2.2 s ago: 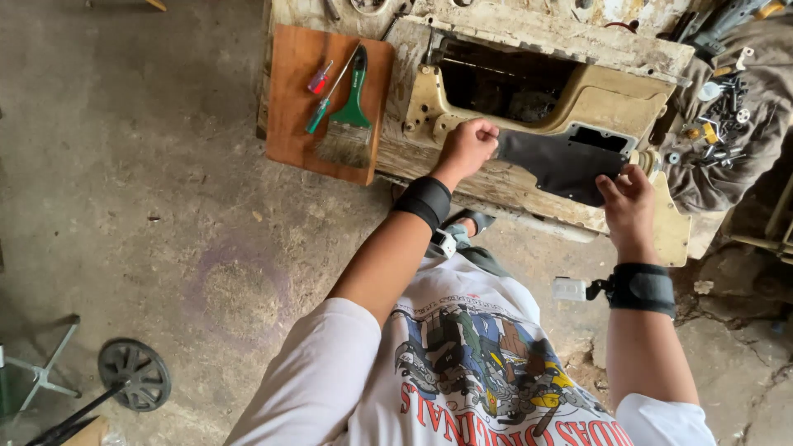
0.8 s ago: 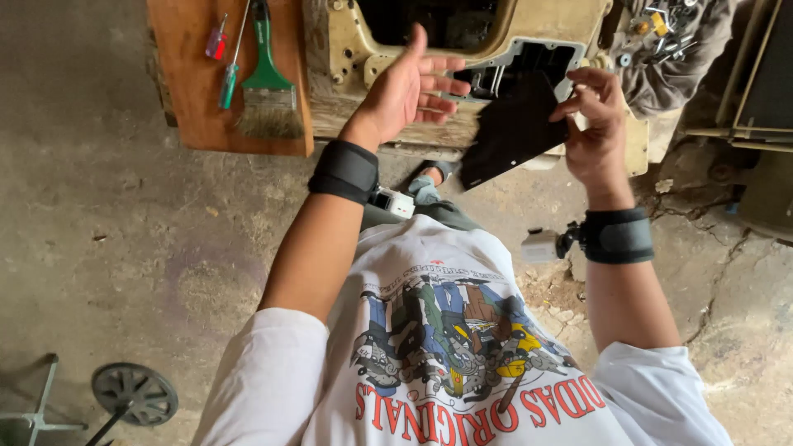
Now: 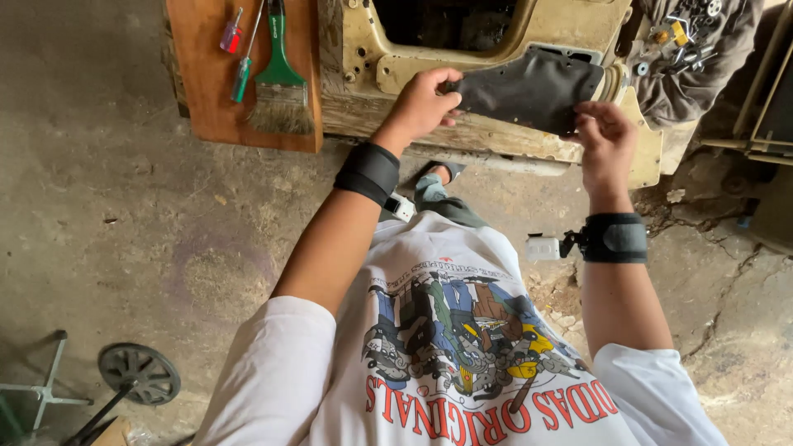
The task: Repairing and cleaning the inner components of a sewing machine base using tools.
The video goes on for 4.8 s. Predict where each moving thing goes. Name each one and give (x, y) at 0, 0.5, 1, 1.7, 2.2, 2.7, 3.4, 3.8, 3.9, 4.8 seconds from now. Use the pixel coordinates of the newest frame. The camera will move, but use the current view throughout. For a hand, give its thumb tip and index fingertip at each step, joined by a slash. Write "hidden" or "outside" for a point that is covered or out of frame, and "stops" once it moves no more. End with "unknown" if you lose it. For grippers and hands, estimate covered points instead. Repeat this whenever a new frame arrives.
left hand: (460, 93)/(466, 79) (449, 98)/(432, 77) stops
right hand: (581, 115)/(580, 106) (563, 104)/(579, 100) (570, 98)/(588, 96) stops

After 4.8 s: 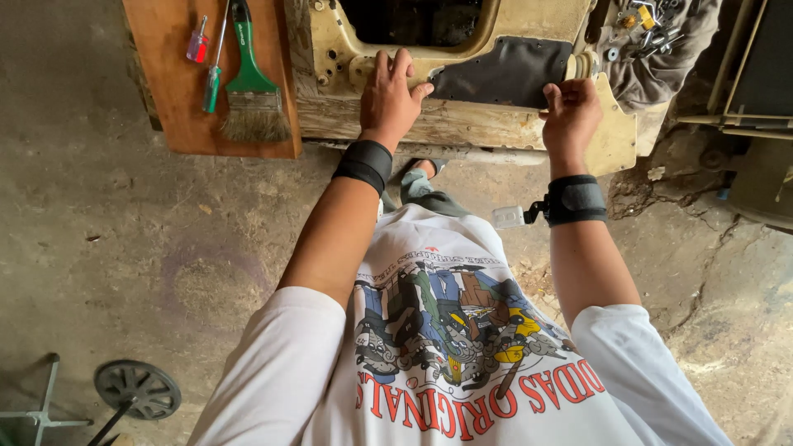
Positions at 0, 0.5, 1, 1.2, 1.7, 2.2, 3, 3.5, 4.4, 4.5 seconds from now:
black rubber gasket sheet: (506, 74) (508, 75) (506, 75) (506, 75) (504, 74) (504, 78) (517, 70) (528, 94) (530, 112) (535, 110)
left hand: (432, 85)/(407, 72) (432, 85)/(407, 74) (431, 87)/(407, 73) (431, 87)/(407, 73) (432, 88)/(408, 73) (433, 89)/(409, 73) (507, 123)/(541, 92) (520, 136)/(560, 130) (527, 152)/(562, 137) (529, 153)/(563, 138)
right hand: (550, 83)/(559, 89) (550, 84)/(559, 90) (550, 85)/(559, 90) (549, 84)/(559, 91) (549, 84)/(559, 89) (548, 88)/(558, 93) (555, 89)/(571, 87) (558, 112)/(573, 115) (567, 193)/(584, 220) (562, 187)/(575, 214)

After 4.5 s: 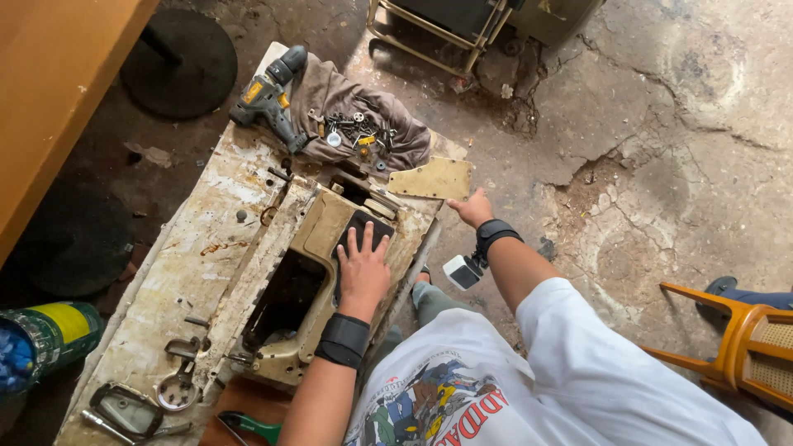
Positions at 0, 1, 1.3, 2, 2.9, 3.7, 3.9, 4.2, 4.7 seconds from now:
black rubber gasket sheet: (359, 245) (357, 242) (359, 239) (346, 254) (329, 234) hidden hidden hidden hidden
beige metal cover plate: (435, 180) (465, 196) (510, 223) (412, 233) (350, 244) stops
left hand: (386, 268)/(385, 236) (379, 265)/(383, 240) (378, 258)/(380, 241) (368, 306)/(329, 259) (354, 301)/(328, 279) stops
right hand: (448, 203)/(480, 191) (489, 202)/(494, 205) (537, 223)/(538, 226) (449, 217)/(446, 193) (372, 218)/(369, 203) stops

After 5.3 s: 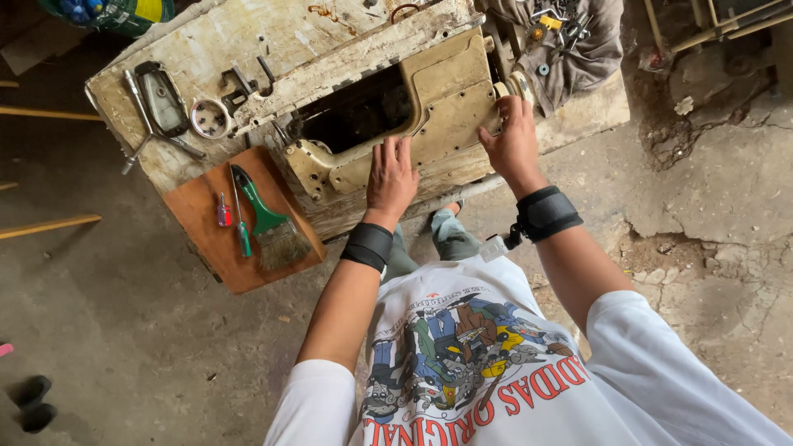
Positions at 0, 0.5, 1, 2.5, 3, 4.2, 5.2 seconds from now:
right hand: (482, 130)/(499, 105) (482, 130)/(499, 105) (480, 130)/(497, 106) (480, 129)/(498, 107) (489, 149)/(503, 119) (495, 127)/(493, 137) (504, 132)/(497, 135)

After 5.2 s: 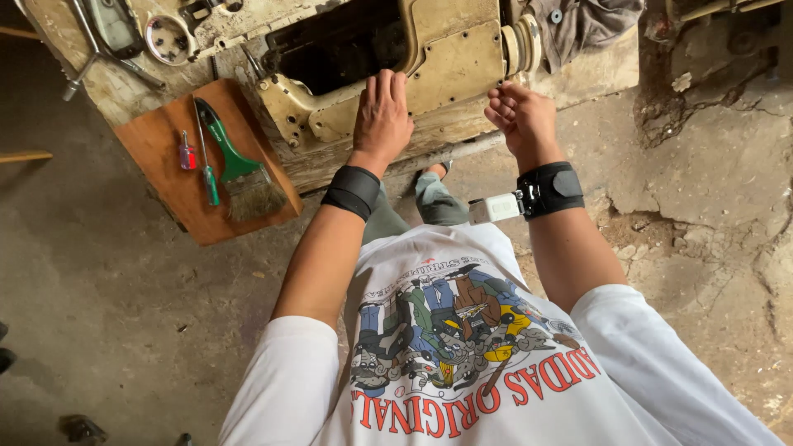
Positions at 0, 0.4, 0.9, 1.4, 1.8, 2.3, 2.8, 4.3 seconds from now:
left hand: (400, 111)/(400, 80) (402, 111)/(399, 80) (400, 110)/(395, 78) (395, 109)/(393, 81) (397, 110)/(392, 78) (401, 110)/(392, 78) (404, 111)/(393, 79) (382, 125)/(368, 99)
right hand: (510, 82)/(501, 86) (503, 78)/(490, 89) (500, 75)/(491, 86) (496, 77)/(488, 89) (490, 72)/(504, 65) (491, 69)/(502, 66) (492, 68)/(503, 67) (482, 68)/(508, 60)

